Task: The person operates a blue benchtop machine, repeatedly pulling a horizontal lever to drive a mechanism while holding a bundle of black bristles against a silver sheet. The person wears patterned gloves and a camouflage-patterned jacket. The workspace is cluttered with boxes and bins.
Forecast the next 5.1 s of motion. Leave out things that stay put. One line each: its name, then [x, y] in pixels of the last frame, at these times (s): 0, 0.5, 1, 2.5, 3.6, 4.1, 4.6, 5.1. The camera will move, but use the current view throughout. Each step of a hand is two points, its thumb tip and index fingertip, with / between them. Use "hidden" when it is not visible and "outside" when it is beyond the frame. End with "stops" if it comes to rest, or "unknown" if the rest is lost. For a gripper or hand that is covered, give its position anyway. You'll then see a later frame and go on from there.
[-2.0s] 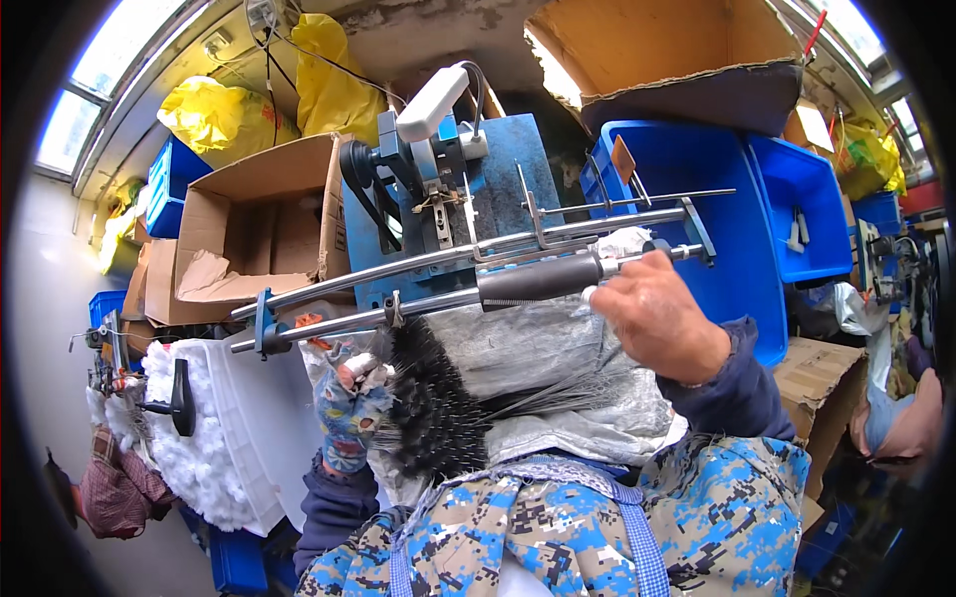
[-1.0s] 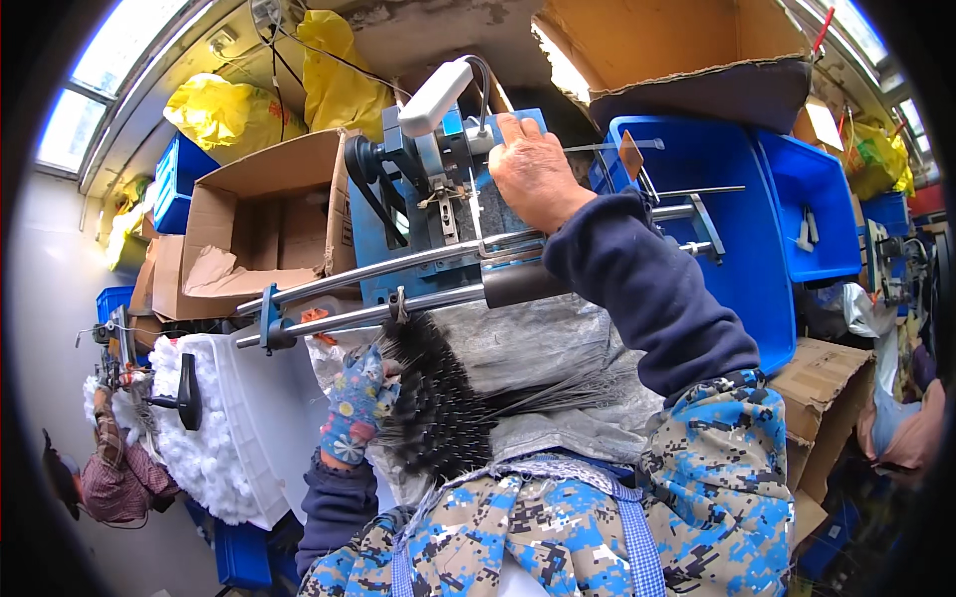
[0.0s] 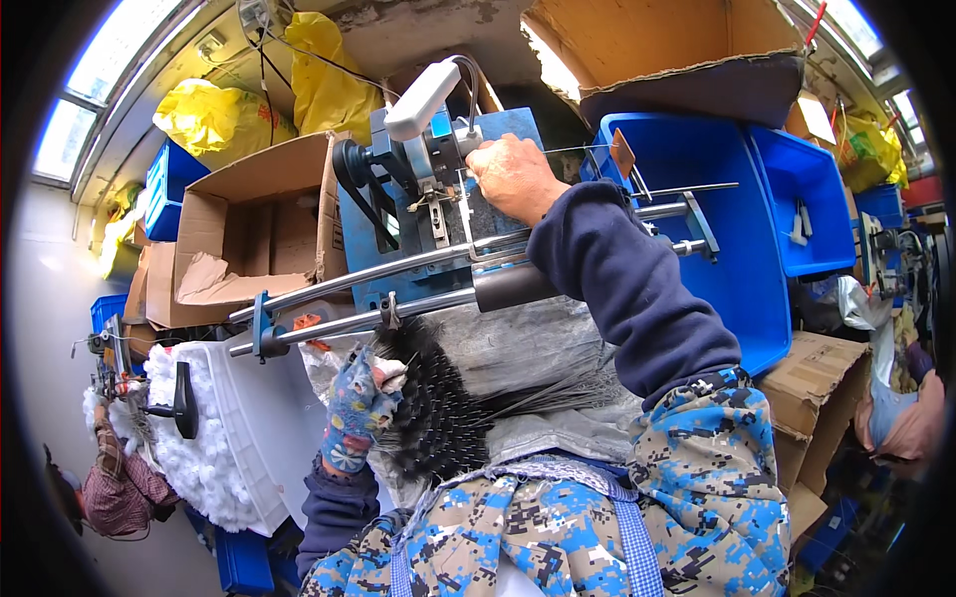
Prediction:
sliding carriage with dark cylindrical sleeve: [521, 285] [530, 281] [465, 296] [523, 282] stops
thin wire brush with black bristles: [544, 152] [535, 156] [480, 164] hidden hidden hidden hidden hidden
thin wire brush with black bristles: hidden hidden hidden [572, 249] [543, 157] stops
left hand: [389, 383]/[400, 366] [408, 374]/[410, 363] [390, 384]/[389, 373] [383, 383]/[382, 371] [389, 389]/[393, 375] [398, 387]/[398, 376] stops
right hand: [485, 177]/[483, 175] [511, 214]/[523, 168] [450, 229]/[466, 173] [596, 184]/[566, 193] [494, 175]/[489, 170] [495, 175]/[490, 170] [492, 173]/[489, 168] [488, 171]/[481, 168]

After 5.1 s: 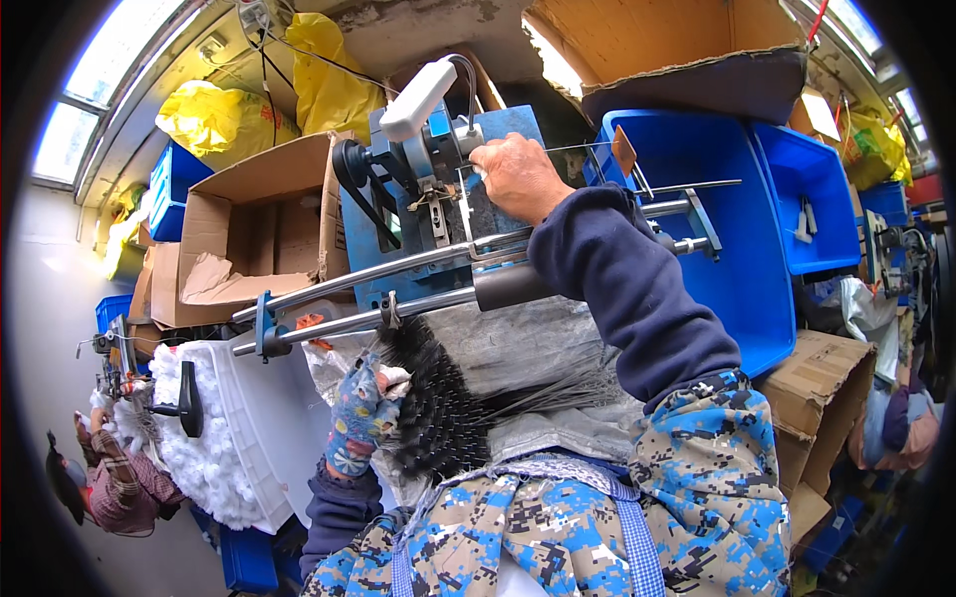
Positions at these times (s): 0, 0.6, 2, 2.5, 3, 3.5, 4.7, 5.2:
sliding carriage with dark cylindrical sleeve: [521, 284] [535, 283] [527, 286] [527, 286] [527, 286] [527, 286] [448, 303] [535, 281]
thin wire brush with black bristles: hidden hidden [370, 356] [398, 373] [554, 156] [550, 155] [470, 165] [527, 154]
left hand: [402, 387]/[402, 377] [409, 381]/[410, 373] [359, 359]/[355, 348] [433, 384]/[428, 364] [382, 398]/[383, 381] [385, 402]/[384, 382] [384, 383]/[384, 371] [387, 371]/[383, 361]
right hand: [488, 171]/[482, 168] [517, 210]/[531, 164] [562, 163]/[558, 154] [430, 372]/[409, 363] [493, 170]/[490, 167] [489, 175]/[488, 170] [437, 229]/[454, 176] [546, 166]/[544, 139]

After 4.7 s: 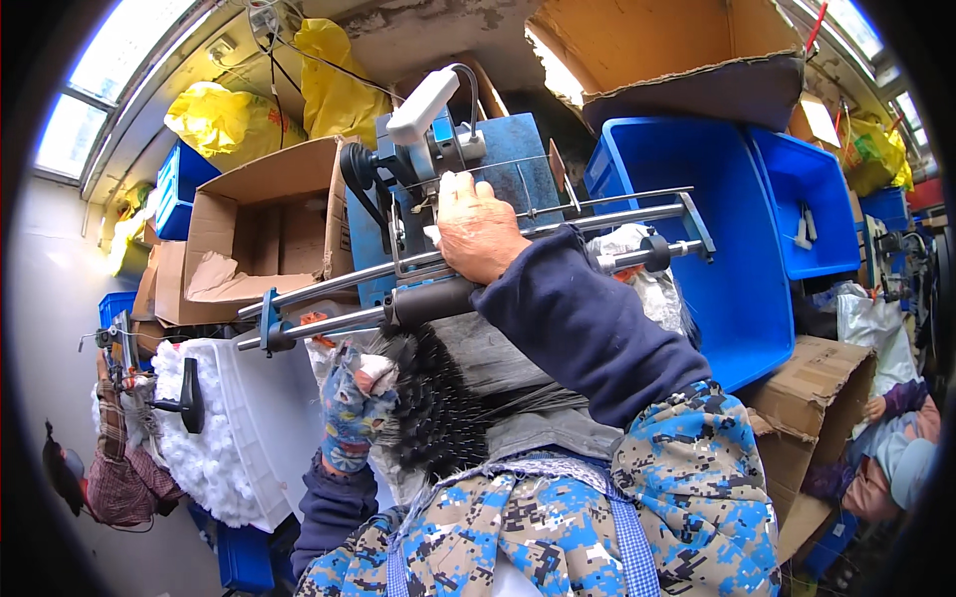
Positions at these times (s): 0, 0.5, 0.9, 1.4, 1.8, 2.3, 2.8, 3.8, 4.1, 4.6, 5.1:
sliding carriage with dark cylindrical sleeve: [448, 300] [532, 280] [524, 280] [524, 280] [524, 280] [524, 280] [524, 280] [500, 286] [532, 278] stops
thin wire brush with black bristles: [471, 170] [526, 159] hidden hidden hidden hidden hidden hidden hidden hidden hidden
thin wire brush with black bristles: hidden hidden [353, 361] [519, 190] [554, 167] [554, 168] [550, 155] [509, 164] [523, 158] hidden hidden
thin wire brush with black bristles: hidden hidden hidden hidden hidden hidden hidden hidden hidden [419, 353] [566, 176]
left hand: [385, 379]/[385, 367] [388, 368]/[385, 357] [344, 370]/[339, 357] [373, 358]/[357, 345] [379, 361]/[373, 355] [382, 366]/[377, 358] [390, 380]/[382, 362] [382, 383]/[373, 368] [372, 370]/[365, 363] [394, 372]/[390, 362] [379, 358]/[373, 342]
right hand: [438, 231]/[455, 181] [544, 171]/[542, 145] [563, 310]/[545, 296] [522, 200]/[504, 190] [497, 181]/[495, 175] [496, 182]/[493, 177] [495, 176]/[492, 167] [487, 227]/[497, 185] [535, 165]/[534, 152] [462, 380]/[451, 346] [488, 188]/[480, 182]

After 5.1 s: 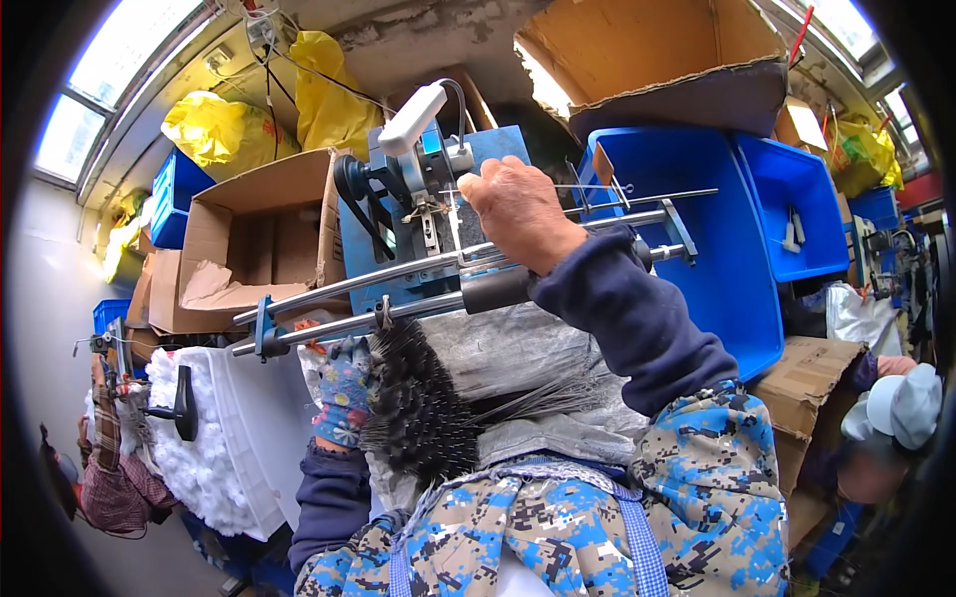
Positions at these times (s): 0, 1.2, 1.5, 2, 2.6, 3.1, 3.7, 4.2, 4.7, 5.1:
sliding carriage with dark cylindrical sleeve: [512, 285] [519, 286] [484, 294] [520, 286] [511, 281] [511, 281] [511, 281] [511, 281] [519, 282] [488, 291]
thin wire brush with black bristles: [553, 185] [519, 167] [491, 173] [517, 170] hidden hidden hidden hidden hidden hidden
thin wire brush with black bristles: hidden hidden hidden hidden [363, 378] [530, 196] [529, 167] [530, 167] [520, 169] [495, 174]
left hand: [371, 364]/[365, 348] [374, 389]/[363, 363] [380, 383]/[378, 367] [373, 388]/[362, 365] [353, 375]/[345, 357] [388, 398]/[384, 383] [391, 383]/[384, 369] [394, 392]/[388, 381] [380, 385]/[374, 374] [384, 386]/[380, 375]
right hand: [478, 197]/[469, 191] [500, 220]/[510, 176] [466, 233]/[482, 185] [502, 222]/[513, 187] [526, 329]/[507, 314] [488, 196]/[481, 189] [478, 189]/[476, 186] [473, 188]/[469, 187] [498, 222]/[511, 178] [465, 232]/[482, 185]

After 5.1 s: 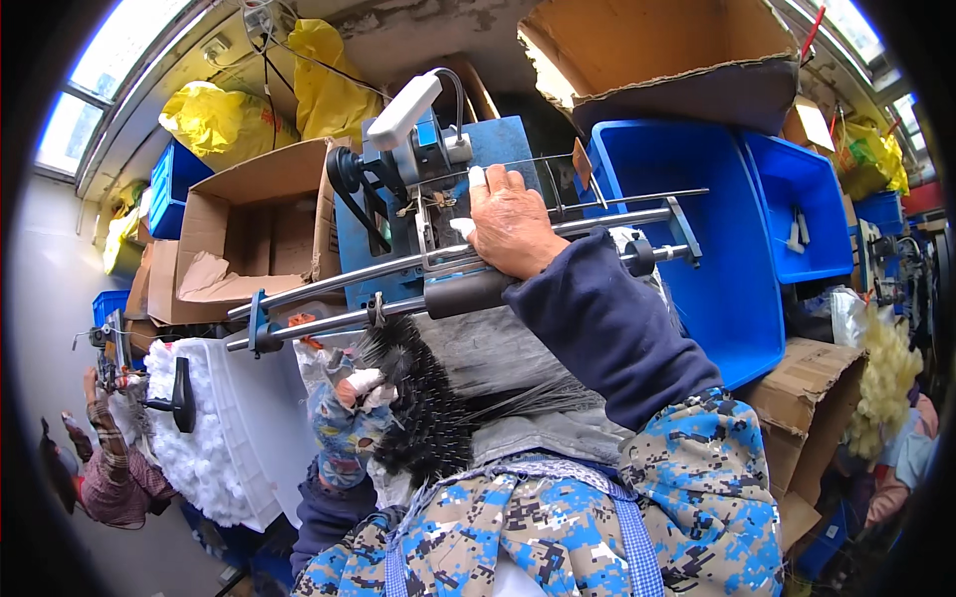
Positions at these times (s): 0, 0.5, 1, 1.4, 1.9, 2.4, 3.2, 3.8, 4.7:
sliding carriage with dark cylindrical sleeve: [481, 291] [507, 284] [510, 284] [510, 284] [510, 284] [510, 284] [516, 284] [482, 290] [507, 281]
thin wire brush with black bristles: [493, 167] [509, 165] [516, 202] hidden hidden hidden hidden hidden hidden
thin wire brush with black bristles: hidden hidden [372, 376] [414, 365] [543, 164] [534, 160] [521, 161] [492, 167] hidden
left hand: [377, 384]/[372, 373] [361, 378]/[355, 366] [351, 379]/[342, 360] [400, 382]/[394, 366] [369, 412]/[364, 393] [373, 385]/[362, 381] [363, 396]/[364, 385] [356, 389]/[360, 379] [398, 375]/[395, 361]
right hand: [461, 226]/[480, 178] [496, 226]/[504, 189] [565, 220]/[557, 218] [446, 344]/[424, 335] [483, 179]/[475, 172] [476, 180]/[470, 179] [498, 222]/[510, 179] [469, 229]/[485, 185] [437, 343]/[415, 318]

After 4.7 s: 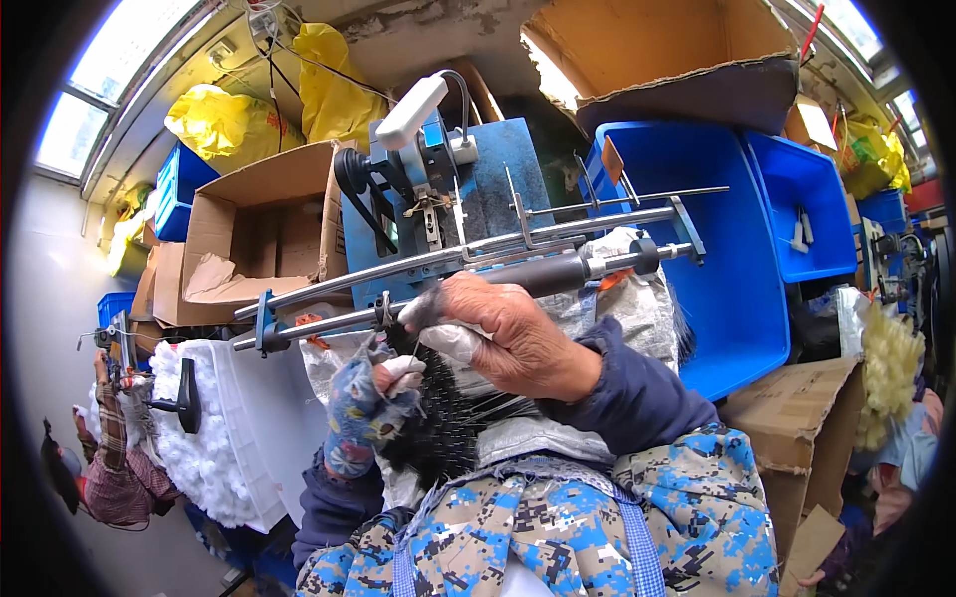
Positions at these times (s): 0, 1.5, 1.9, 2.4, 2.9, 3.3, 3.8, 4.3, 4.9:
sliding carriage with dark cylindrical sleeve: [527, 278] [527, 278] [527, 278] [527, 278] [520, 281] [458, 297] [523, 280] stops
thin wire brush with black bristles: [417, 343] [543, 163] [540, 163] [535, 161] [522, 162] [472, 172] [521, 164] [560, 225] hidden
thin wire brush with black bristles: hidden hidden hidden hidden hidden hidden hidden [376, 391] [574, 250]
left hand: [405, 375]/[402, 361] [373, 382]/[371, 372] [380, 386]/[377, 374] [382, 386]/[381, 375] [392, 383]/[389, 375] [383, 389]/[380, 379] [363, 378]/[360, 369] [353, 385]/[345, 371] [371, 377]/[365, 367]
right hand: [444, 341]/[422, 317] [491, 182]/[487, 178] [487, 182]/[483, 179] [483, 179]/[479, 179] [506, 221]/[518, 173] [444, 232]/[463, 178] [520, 208]/[528, 173] [568, 243]/[561, 243] [564, 217]/[528, 202]

